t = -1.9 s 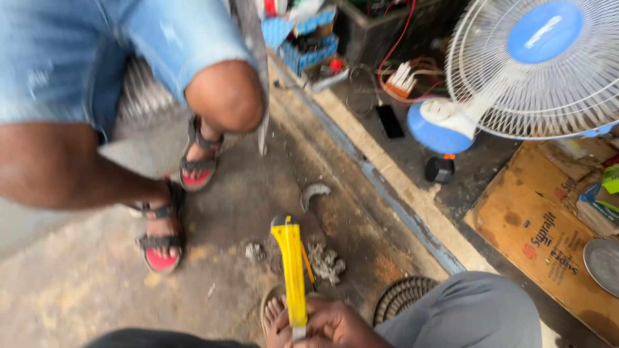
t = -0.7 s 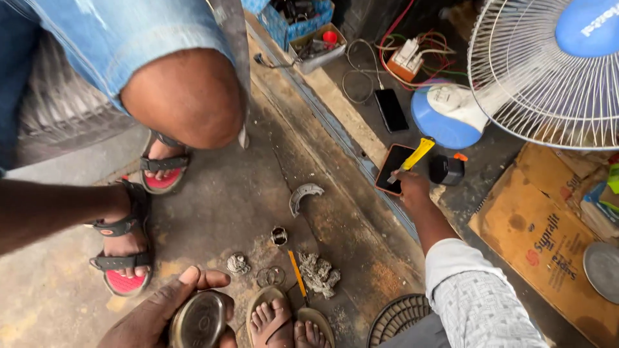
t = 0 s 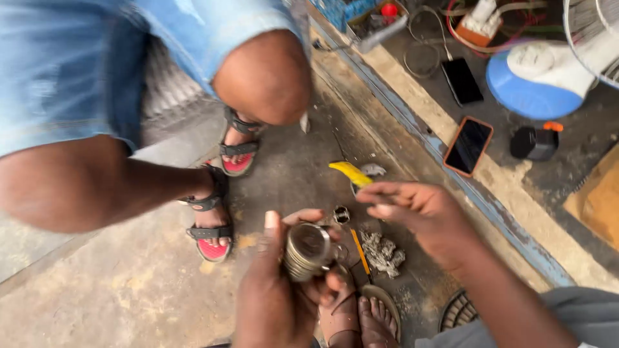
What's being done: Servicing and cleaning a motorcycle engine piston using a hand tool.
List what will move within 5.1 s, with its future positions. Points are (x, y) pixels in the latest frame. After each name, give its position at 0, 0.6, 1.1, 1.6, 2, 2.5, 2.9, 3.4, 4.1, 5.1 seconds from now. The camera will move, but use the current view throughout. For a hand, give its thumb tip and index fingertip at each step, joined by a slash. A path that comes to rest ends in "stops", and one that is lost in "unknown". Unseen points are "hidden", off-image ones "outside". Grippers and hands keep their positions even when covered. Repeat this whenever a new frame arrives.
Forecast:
yellow utility knife: (357, 178) (349, 272) (339, 267) (336, 268) (332, 263) (333, 263) (331, 267) (329, 269) (323, 269) (438, 256)
metal engine piston: (309, 251) (315, 247) (314, 255) (317, 258) (309, 257) (314, 261) (312, 263) (310, 263) (307, 263) (304, 260)
left hand: (270, 221)/(315, 216) (291, 222)/(331, 226) (294, 228)/(320, 226) (303, 237)/(321, 229) (284, 233)/(309, 227) (285, 235)/(312, 232) (286, 237)/(314, 236) (276, 238)/(310, 236) (274, 228)/(302, 236) (277, 228)/(308, 225)
right hand: (383, 202)/(371, 190) (361, 283)/(370, 262) (346, 278)/(352, 262) (347, 283)/(352, 264) (345, 279)/(349, 259) (346, 277)/(351, 258) (347, 278)/(349, 259) (344, 281)/(347, 263) (346, 280)/(342, 258) (344, 285)/(337, 256)

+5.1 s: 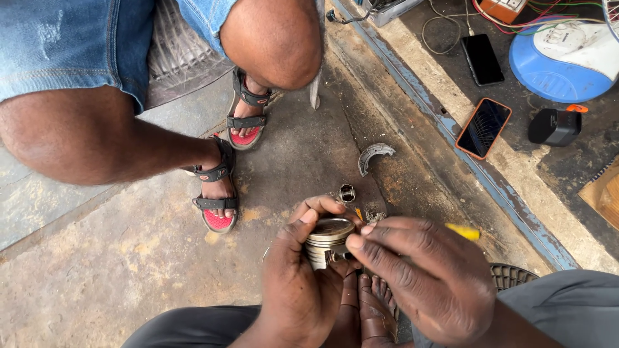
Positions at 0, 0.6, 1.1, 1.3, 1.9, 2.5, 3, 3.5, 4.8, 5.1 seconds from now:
yellow utility knife: (460, 231) (347, 242) (346, 243) (345, 241) (342, 240) (344, 241) (341, 242) (344, 238) (346, 250) (343, 258)
metal engine piston: (328, 243) (322, 241) (322, 241) (324, 240) (325, 240) (321, 241) (320, 242) (321, 236) (316, 247) (319, 250)
left hand: (301, 212)/(331, 209) (294, 211)/(325, 211) (294, 210)/(325, 211) (295, 210)/(328, 213) (295, 213)/(324, 212) (293, 213)/(322, 212) (290, 214)/(320, 214) (292, 212)/(320, 205) (278, 199)/(320, 220) (280, 199)/(324, 222)
right hand: (368, 264)/(360, 232) (363, 252)/(364, 230) (367, 253)/(363, 230) (367, 256)/(363, 231) (370, 254)/(360, 229) (364, 256)/(356, 230) (364, 258)/(355, 229) (361, 249)/(359, 228) (357, 264)/(358, 243) (355, 274)/(356, 246)

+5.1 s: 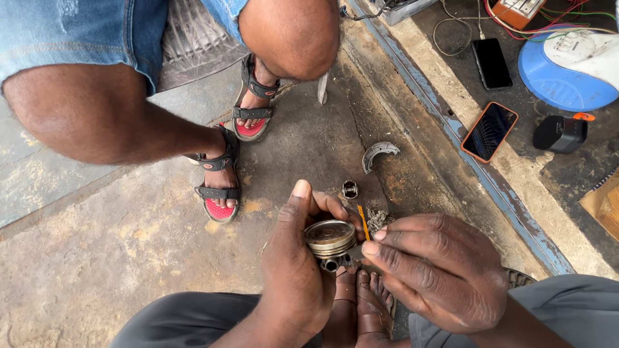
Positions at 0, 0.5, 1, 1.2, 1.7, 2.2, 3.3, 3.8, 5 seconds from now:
yellow utility knife: (355, 252) (354, 258) (362, 255) (357, 257) (480, 226) (362, 255) (484, 232) (470, 231) (351, 242)
left hand: (293, 190)/(336, 216) (293, 190)/(341, 219) (287, 188)/(340, 219) (288, 188)/(340, 218) (287, 188)/(338, 212) (293, 186)/(346, 214) (282, 183)/(340, 209) stops

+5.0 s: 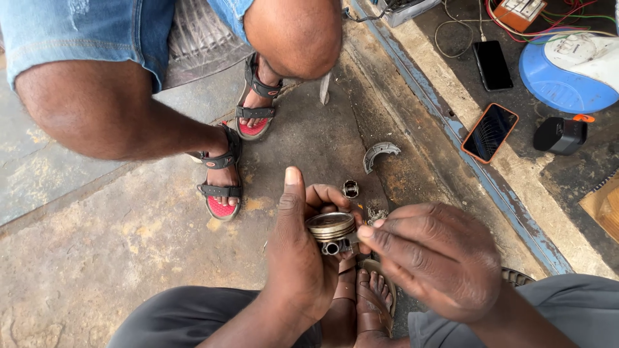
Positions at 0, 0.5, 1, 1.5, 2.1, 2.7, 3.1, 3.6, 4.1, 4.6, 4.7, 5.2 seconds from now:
yellow utility knife: (352, 238) (353, 236) (352, 241) (351, 243) (355, 246) (349, 238) (476, 226) (482, 214) (477, 220) (348, 237) (352, 233) (349, 231)
left hand: (288, 176)/(341, 204) (278, 173)/(337, 204) (287, 174)/(343, 205) (283, 176)/(341, 204) (275, 176)/(342, 203) (289, 171)/(341, 196) (299, 176)/(343, 199) (295, 178)/(346, 195) (287, 174)/(339, 197) (280, 170)/(337, 194) (286, 169)/(341, 196) (292, 173)/(339, 200)
right hand: (366, 257)/(363, 230) (371, 252)/(368, 224) (367, 262)/(364, 230) (371, 261)/(366, 233) (372, 269)/(371, 236) (373, 257)/(364, 230) (365, 269)/(357, 240) (370, 271)/(359, 240) (368, 268)/(359, 238) (369, 256)/(365, 229) (370, 254)/(365, 227) (367, 247)/(362, 225)

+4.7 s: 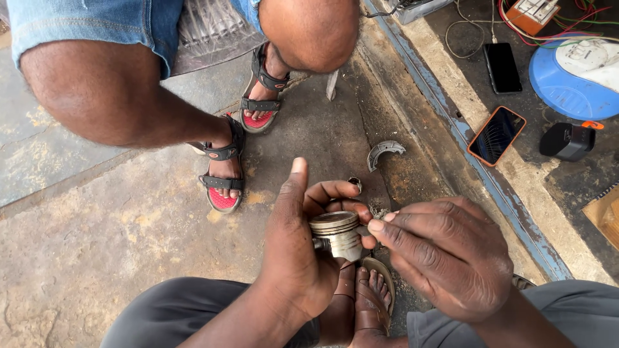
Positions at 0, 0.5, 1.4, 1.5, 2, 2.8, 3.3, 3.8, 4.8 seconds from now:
yellow utility knife: (363, 230) (359, 229) (369, 219) (366, 220) (368, 215) (380, 211) (368, 223) (371, 219) (369, 232)
metal engine piston: (336, 233) (338, 232) (354, 224) (354, 223) (352, 222) (365, 214) (342, 227) (341, 227) (348, 231)
left hand: (296, 163)/(351, 193) (303, 168)/(348, 197) (343, 184)/(358, 200) (348, 187)/(363, 194) (341, 189)/(362, 190) (357, 187)/(369, 163) (350, 212)/(368, 179) (344, 213)/(361, 188) (341, 189)/(372, 201)
right hand: (379, 252)/(377, 225) (376, 245)/(373, 222) (380, 234)/(380, 215) (378, 233)/(380, 215) (381, 230)/(379, 212) (392, 221)/(394, 208) (387, 236)/(385, 220) (388, 227)/(388, 214) (385, 237)/(384, 223)

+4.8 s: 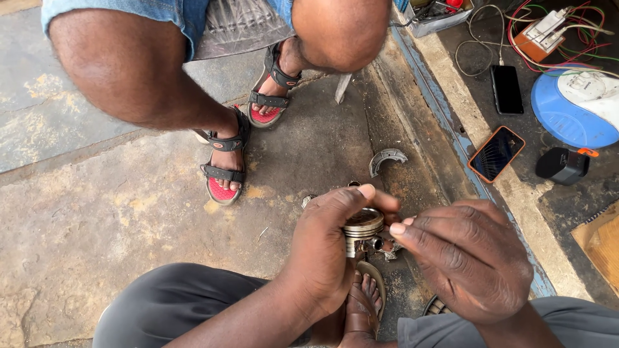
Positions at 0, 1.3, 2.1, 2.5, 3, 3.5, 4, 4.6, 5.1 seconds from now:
yellow utility knife: (385, 233) (383, 234) (387, 238) (381, 240) (512, 246) (504, 236) (500, 236) (505, 240) (506, 226)
metal engine piston: (362, 231) (359, 226) (360, 227) (355, 227) (358, 225) (356, 224) (357, 226) (352, 221) (361, 224)
left hand: (360, 189)/(388, 204) (331, 172)/(378, 205) (326, 172)/(381, 204) (318, 172)/(375, 201) (331, 181)/(375, 204) (324, 176)/(372, 204) (325, 174)/(374, 205) (315, 169)/(369, 200) (327, 176)/(378, 203)
right hand: (399, 240)/(403, 226) (398, 245)/(397, 232) (404, 249)/(402, 237) (399, 247)/(398, 236) (397, 259)/(394, 243) (397, 270)/(388, 244) (398, 267)/(392, 245) (395, 271)/(386, 250) (405, 246)/(399, 236)

